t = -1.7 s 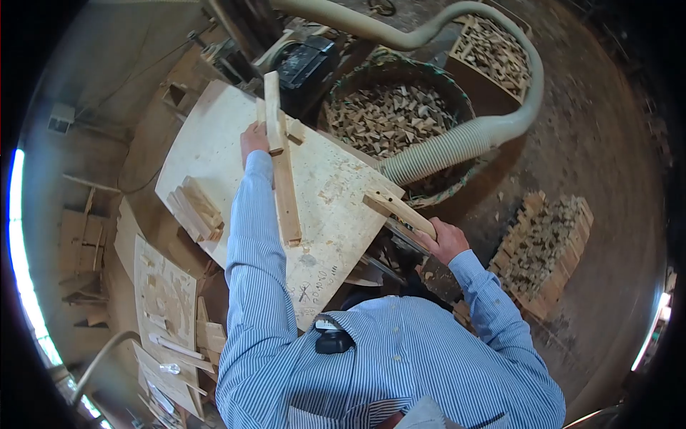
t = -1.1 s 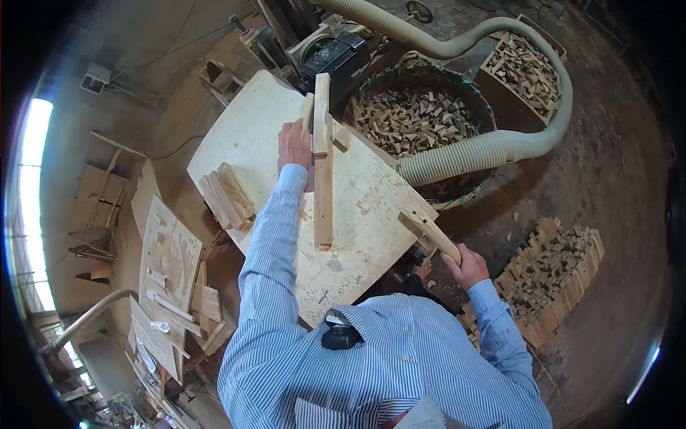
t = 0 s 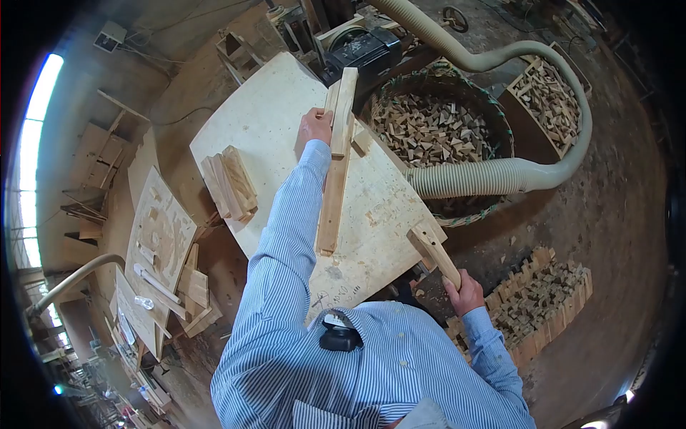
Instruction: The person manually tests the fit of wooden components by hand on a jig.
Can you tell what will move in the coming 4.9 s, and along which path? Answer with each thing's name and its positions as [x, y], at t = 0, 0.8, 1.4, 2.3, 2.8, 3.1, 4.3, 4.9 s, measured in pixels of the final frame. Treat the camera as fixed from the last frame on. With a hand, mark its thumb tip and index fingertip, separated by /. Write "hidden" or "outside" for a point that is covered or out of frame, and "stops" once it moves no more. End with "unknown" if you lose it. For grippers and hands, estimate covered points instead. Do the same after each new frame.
pale sliding jig table with wooden fence and handle: [319, 189] [295, 161] [311, 178] [327, 202] [328, 199] [324, 192] [298, 161] [318, 188]
short pale wood piece: [331, 102] [309, 78] [318, 89] [340, 121] [343, 110] [338, 103] [314, 80] [328, 102]
left hand: [330, 112]/[323, 112] [309, 85]/[304, 88] [319, 96]/[312, 93] [339, 133]/[336, 132] [339, 116]/[338, 116] [334, 109]/[334, 111] [310, 80]/[308, 83] [327, 107]/[318, 99]
right hand: [446, 281]/[456, 276] [422, 240]/[434, 239] [438, 257]/[448, 254] [455, 292]/[466, 290] [453, 294]/[462, 289] [449, 289]/[458, 284] [426, 246]/[437, 244] [448, 277]/[458, 268]

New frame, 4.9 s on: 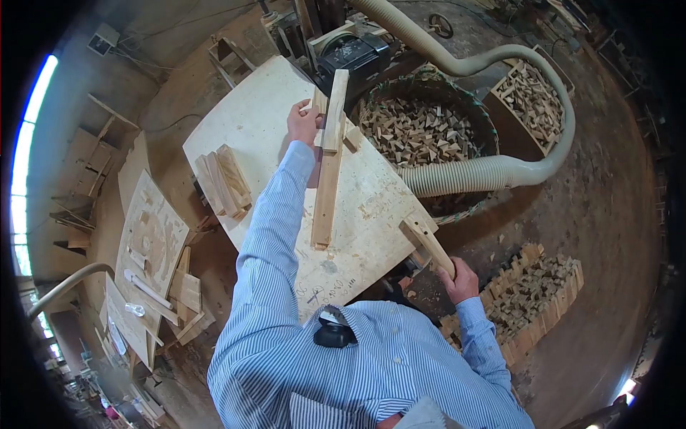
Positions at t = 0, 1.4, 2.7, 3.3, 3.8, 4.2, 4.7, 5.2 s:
pale sliding jig table with wooden fence and handle: [309, 188] [321, 203] [313, 186] [282, 152] [263, 135] [259, 134] [279, 160] [309, 190]
short pale wood piece: [318, 104] [370, 141] [352, 125] [318, 92] [301, 77] [299, 80] [318, 99] hidden
left hand: [318, 108]/[309, 101] [369, 178]/[357, 153] [361, 154]/[346, 132] [326, 115]/[313, 97] [308, 97]/[297, 82] [306, 96]/[296, 81] [329, 118]/[317, 101] [379, 120]/[366, 89]
right hand: [440, 268]/[450, 259] [372, 132]/[371, 127] [439, 270]/[449, 247] [409, 228]/[418, 213] [385, 198]/[397, 185] [380, 192]/[391, 181] [410, 228]/[420, 216] [432, 263]/[441, 248]

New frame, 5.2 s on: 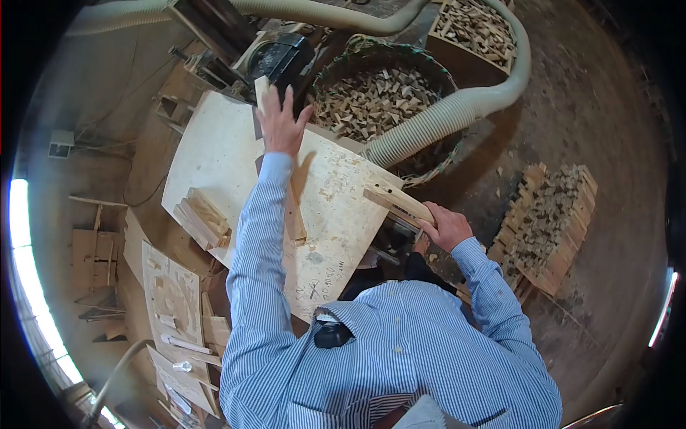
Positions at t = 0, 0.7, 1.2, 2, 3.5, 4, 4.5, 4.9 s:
pale sliding jig table with wooden fence and handle: [279, 199] [281, 212] [278, 212] [273, 203] [279, 195] [252, 183] [239, 179] [252, 188]
reddish-brown wood strip: [199, 221] [199, 221] [207, 222] [255, 138] [265, 128] [247, 117] [240, 113] [250, 120]
left hand: [311, 109]/[287, 88] [225, 227]/[208, 229] [224, 240]/[206, 245] [256, 168]/[244, 165] [264, 135]/[257, 135] [241, 124]/[237, 125] [233, 120]/[229, 120] [243, 127]/[239, 127]
right hand: [421, 222]/[426, 204] [430, 229]/[433, 212] [425, 229]/[428, 213] [423, 226]/[427, 209] [424, 227]/[427, 210] [392, 207]/[395, 190] [373, 196]/[380, 181] [391, 209]/[397, 195]

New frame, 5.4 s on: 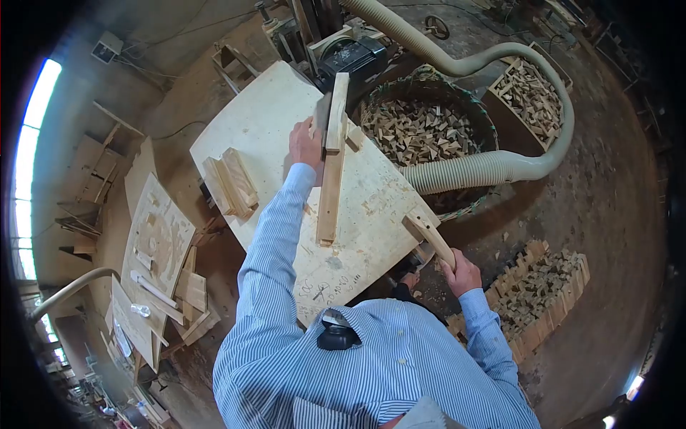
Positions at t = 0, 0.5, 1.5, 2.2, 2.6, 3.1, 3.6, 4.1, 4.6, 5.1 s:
pale sliding jig table with wooden fence and handle: [314, 190] [317, 197] [302, 173] [285, 154] [291, 165] [309, 185] [314, 192] [311, 184] [294, 165] [284, 156]
reddish-brown wood strip: [320, 116] [328, 125] [314, 101] [298, 88] [304, 95] [309, 104] [326, 119] [324, 109] [307, 94] [297, 89]
left hand: [310, 131]/[304, 121] [324, 147]/[318, 140] [314, 109]/[307, 105] [298, 93]/[293, 90] [303, 102]/[299, 100] [311, 118]/[306, 108] [325, 132]/[318, 130] [323, 119]/[317, 118] [307, 100]/[303, 101] [297, 91]/[295, 92]
right hand: [443, 264]/[450, 252] [447, 273]/[455, 259] [432, 249]/[439, 235] [408, 219]/[417, 209] [418, 232]/[426, 223] [437, 259]/[445, 248] [444, 270]/[452, 258] [442, 266]/[450, 252] [421, 239]/[430, 226] [408, 223]/[417, 211]

